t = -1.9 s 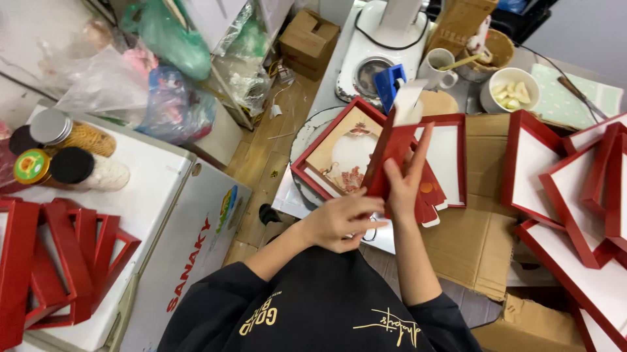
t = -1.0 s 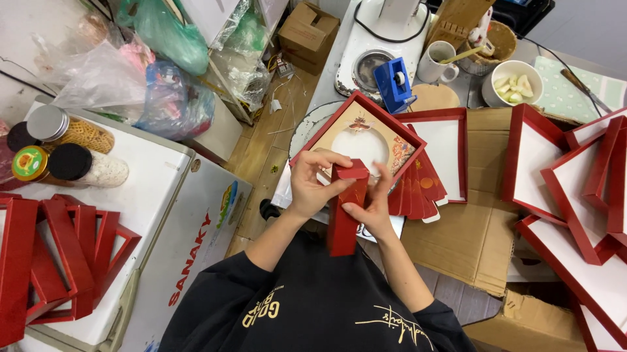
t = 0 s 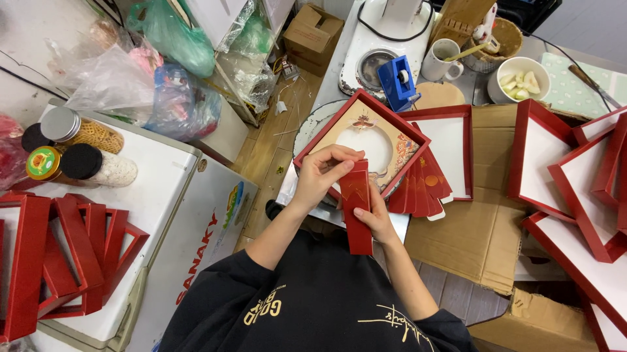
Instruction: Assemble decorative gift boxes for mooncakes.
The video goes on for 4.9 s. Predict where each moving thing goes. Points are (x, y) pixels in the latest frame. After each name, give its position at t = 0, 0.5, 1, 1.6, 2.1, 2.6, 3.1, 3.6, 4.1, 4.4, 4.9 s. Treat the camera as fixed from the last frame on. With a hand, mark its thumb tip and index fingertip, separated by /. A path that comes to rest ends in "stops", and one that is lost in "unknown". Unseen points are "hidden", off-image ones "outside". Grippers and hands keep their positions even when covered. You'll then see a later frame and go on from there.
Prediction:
narrow red carton: (357, 207) (360, 203) (450, 177) (441, 176) (471, 179) (472, 185) (468, 183) (463, 183) (453, 182) (439, 177) (397, 169)
red box base with floral insert: (362, 147) (362, 147) (361, 153) (353, 156) (361, 151) (362, 149) (360, 146) (359, 144) (358, 141) (354, 139) (354, 137)
round white chipped turntable: (340, 152) (340, 152) (344, 148) (352, 152) (355, 151) (355, 151) (352, 152) (352, 151) (352, 152) (353, 154) (348, 157)
left hand: (350, 162)/(354, 160) (360, 164)/(365, 154) (339, 210)/(351, 173) (337, 165)/(336, 149) (328, 165)/(324, 147) (310, 156)/(320, 142) (317, 171)/(328, 163) (343, 192)/(347, 183) (331, 168)/(332, 146) (311, 157)/(318, 138) (338, 171)/(322, 135)
right hand: (355, 211)/(352, 176) (375, 193)/(356, 169) (468, 178)/(463, 162) (447, 183)/(461, 168) (473, 188)/(480, 177) (476, 194)/(483, 184) (470, 192)/(477, 181) (466, 192)/(473, 182) (460, 189)/(458, 177) (448, 184)/(443, 171) (409, 175)/(401, 163)

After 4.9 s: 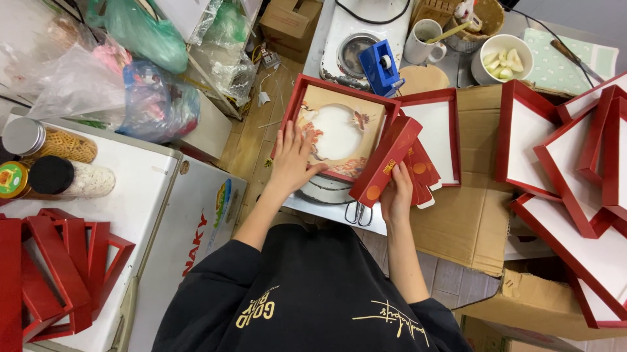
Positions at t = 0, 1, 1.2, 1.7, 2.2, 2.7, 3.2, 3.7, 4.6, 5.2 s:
narrow red carton: (386, 161) (310, 145) (289, 114) (296, 119) (301, 117) (303, 118) (294, 123) (296, 126) (298, 121) (298, 121)
red and gold mooncake box lid: (429, 134) (429, 134) (429, 134) (429, 134) (429, 134) (429, 134) (429, 134) (429, 134) (459, 116) (338, 141)
round white chipped turntable: (335, 152) (331, 159) (331, 159) (331, 159) (331, 159) (331, 159) (332, 156) (330, 152) (336, 104) (336, 104)
left hand: (326, 166)/(307, 130) (295, 169)/(290, 141) (291, 149)/(295, 116) (302, 144)/(307, 113) (309, 154)/(311, 117) (313, 149)/(311, 115) (319, 150)/(298, 118) (338, 172)/(325, 127) (337, 165)/(327, 136) (291, 132)/(280, 109)
right hand: (398, 167)/(389, 155) (353, 124)/(347, 108) (354, 124)/(354, 114) (313, 158)/(317, 131) (316, 157)/(324, 131) (321, 159)/(330, 132) (373, 146)/(393, 123) (374, 147)/(391, 119) (483, 147)/(504, 117) (342, 202)/(340, 182)

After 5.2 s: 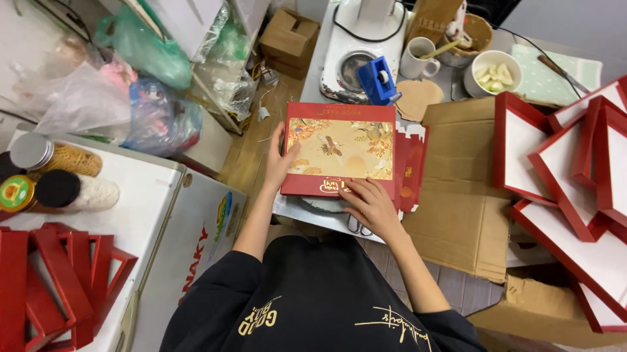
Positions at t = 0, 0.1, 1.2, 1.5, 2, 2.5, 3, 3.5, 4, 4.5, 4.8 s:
red box base with floral insert: hidden hidden (306, 138) (306, 138) (347, 167) (348, 166) (346, 171) (347, 174) (250, 229) (208, 274) (222, 263)
red and gold mooncake box lid: (340, 150) (339, 149) (363, 152) (345, 158) (348, 162) (348, 162) (346, 168) (347, 168) (250, 226) (208, 271) (223, 260)
left hand: (294, 142)/(283, 122) (297, 145)/(283, 124) (302, 163)/(301, 154) (303, 148)/(286, 129) (299, 146)/(291, 136) (302, 146)/(291, 127) (308, 147)/(290, 124) (299, 139)/(293, 132) (175, 240)/(200, 226) (160, 306)/(186, 290) (165, 284)/(196, 261)
right hand: (345, 209)/(343, 190) (352, 202)/(353, 184) (429, 151)/(421, 140) (394, 132)/(394, 122) (389, 134)/(398, 127) (382, 138)/(401, 121) (386, 153)/(401, 140) (394, 157)/(404, 145) (297, 214)/(293, 208) (253, 251)/(252, 244) (279, 264)/(280, 241)

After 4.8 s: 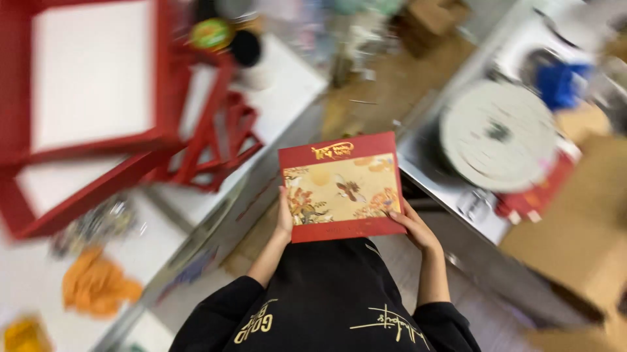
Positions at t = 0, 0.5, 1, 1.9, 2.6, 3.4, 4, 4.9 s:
red box base with floral insert: (341, 189) (605, 222) outside (539, 188) (443, 95) (517, 69) (518, 74) (540, 66)
red and gold mooncake box lid: (341, 187) (599, 219) outside (527, 185) (444, 88) (517, 67) (518, 72) (542, 62)
blue tape dispenser: (562, 86) (562, 86) (562, 86) (562, 86) (561, 87) (591, 124) (587, 116) (587, 116)
flat red carton with white tabs: hidden hidden hidden hidden hidden hidden (541, 163) (545, 180)
left hand: (281, 187)/(306, 180) (412, 182)/(424, 196) (499, 212)/(499, 222) (482, 173)/(489, 182) (381, 119)/(387, 120) (473, 52)/(460, 63) (465, 60)/(454, 68) (513, 162)/(520, 145)
right hand: (393, 211)/(390, 194) (572, 303)/(566, 274) outside (595, 243)/(596, 223) (555, 105)/(596, 105) (580, 127)/(585, 144) (556, 157)/(559, 156) (564, 177)/(567, 183)

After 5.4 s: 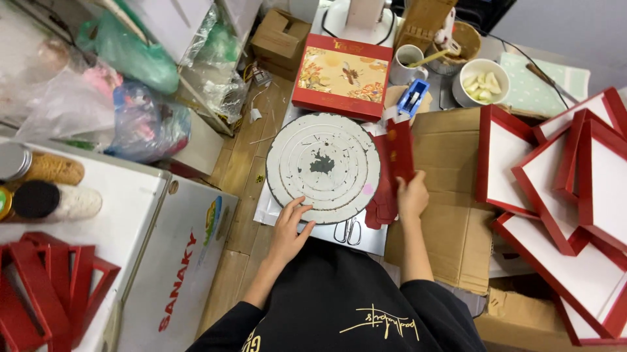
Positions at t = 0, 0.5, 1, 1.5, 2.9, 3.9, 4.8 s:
flat red carton with white tabs: (400, 152) (404, 171) (414, 161) stops
red box base with white bottom: hidden outside outside (247, 147) (364, 168) (361, 183) (346, 183)
floral card insert with round hole: hidden hidden hidden hidden hidden (531, 237) (349, 225)
left hand: (314, 223)/(310, 206) (143, 224)/(107, 218) outside (236, 219)/(226, 221) (349, 206)/(348, 200) (385, 241)/(387, 237) (322, 191)/(307, 165)
right hand: (396, 178)/(415, 174) (391, 174)/(406, 164) (250, 182)/(248, 174) (352, 177)/(346, 163) (516, 252)/(526, 250) (539, 290)/(548, 272) (405, 261)/(396, 230)

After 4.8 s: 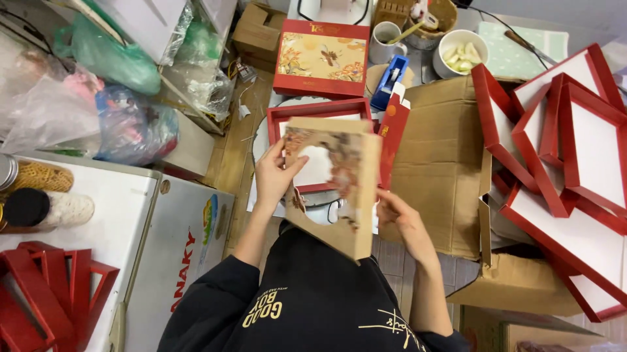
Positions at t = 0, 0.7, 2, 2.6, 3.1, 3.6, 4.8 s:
red box base with white bottom: (318, 142) (318, 142) (318, 142) (322, 145) (324, 158) (327, 158) (335, 156)
floral card insert with round hole: (331, 186) (346, 179) (342, 142) (321, 131) (329, 157) (333, 161) (343, 160)
floral card insert with round hole: hidden (396, 195) (555, 198) stops
left hand: (303, 155)/(286, 133) (319, 164)/(299, 128) (311, 161)/(286, 149) (299, 182)/(262, 145) (311, 199)/(301, 177) (312, 199)/(304, 177) (313, 189)/(308, 152)
right hand: (385, 211)/(376, 186) (405, 202)/(396, 201) (353, 179)/(366, 155) (343, 106)/(343, 83) (340, 127)/(342, 110) (344, 120)/(350, 117) (382, 151)/(396, 134)

